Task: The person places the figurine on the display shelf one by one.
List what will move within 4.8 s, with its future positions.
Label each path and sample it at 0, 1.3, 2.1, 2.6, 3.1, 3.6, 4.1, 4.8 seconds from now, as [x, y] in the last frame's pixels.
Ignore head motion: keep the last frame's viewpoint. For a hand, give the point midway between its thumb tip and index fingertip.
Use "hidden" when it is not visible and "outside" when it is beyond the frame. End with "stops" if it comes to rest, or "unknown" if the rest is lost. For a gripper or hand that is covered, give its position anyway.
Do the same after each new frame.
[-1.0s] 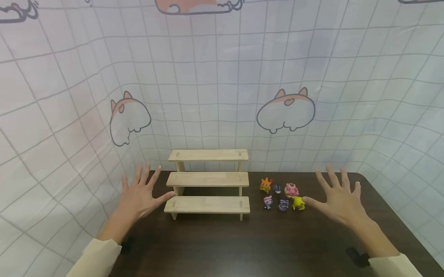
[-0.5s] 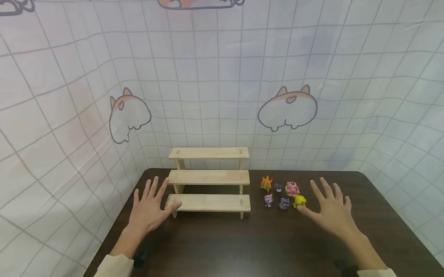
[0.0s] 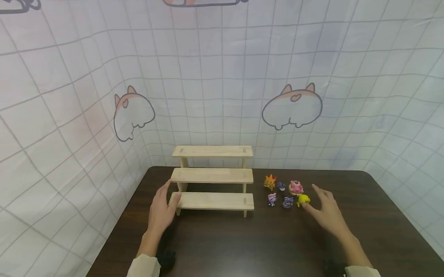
yellow snake figurine: [303, 200] [303, 201] [303, 200] [303, 200] [305, 198] [304, 192] [299, 187] [280, 190]
right hand: [303, 193] [300, 194] [299, 194] [299, 194] [301, 191] [301, 185] [296, 181] [277, 185]

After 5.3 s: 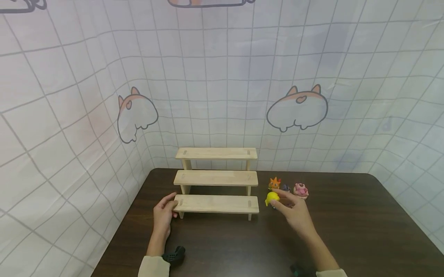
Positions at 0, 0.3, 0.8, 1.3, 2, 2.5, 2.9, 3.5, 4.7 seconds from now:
yellow snake figurine: [273, 199] [263, 203] [251, 207] [233, 203] [216, 182] [209, 175] [204, 172] [198, 171] [192, 170]
right hand: [269, 194] [260, 198] [248, 202] [231, 198] [215, 178] [206, 171] [202, 168] [196, 168] [192, 167]

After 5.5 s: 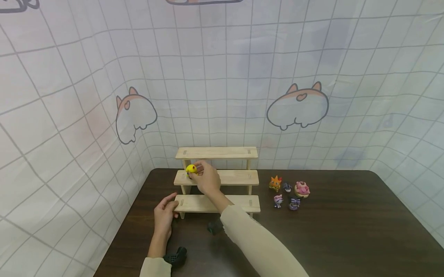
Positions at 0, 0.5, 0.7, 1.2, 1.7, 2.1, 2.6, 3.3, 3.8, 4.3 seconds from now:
right hand: [192, 168] [192, 168] [194, 168] [213, 173] [238, 189] [258, 191] [285, 184] [300, 185] [294, 193] [291, 196]

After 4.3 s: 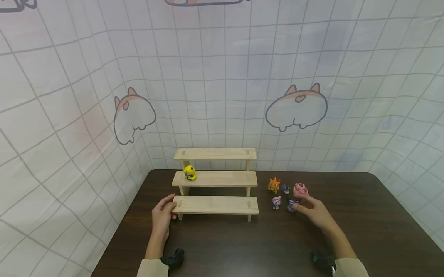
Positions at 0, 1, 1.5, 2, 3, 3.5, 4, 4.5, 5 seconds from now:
black-eared purple Kuromi figurine: [293, 205] [293, 204] [294, 204] [292, 200] [279, 195] [266, 195] [246, 193] [229, 179] [220, 174]
right hand: [290, 197] [289, 198] [289, 197] [288, 193] [276, 187] [264, 190] [244, 188] [228, 174] [219, 168]

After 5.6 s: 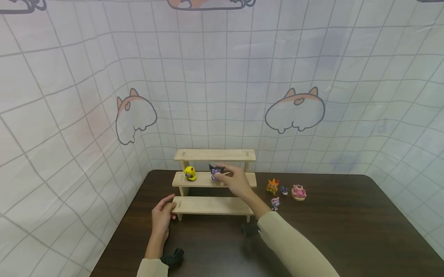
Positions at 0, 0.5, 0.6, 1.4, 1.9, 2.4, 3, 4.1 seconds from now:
right hand: [215, 168] [212, 169] [212, 168] [213, 168] [212, 168] [212, 168] [212, 169] [230, 178]

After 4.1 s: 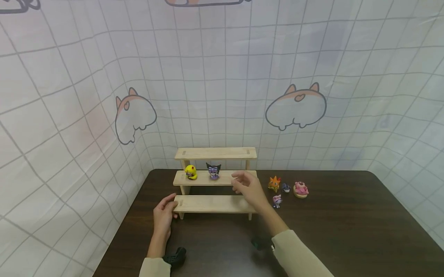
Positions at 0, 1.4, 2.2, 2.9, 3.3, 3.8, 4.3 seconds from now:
right hand: [231, 176] [281, 186] [276, 195] [273, 197] stops

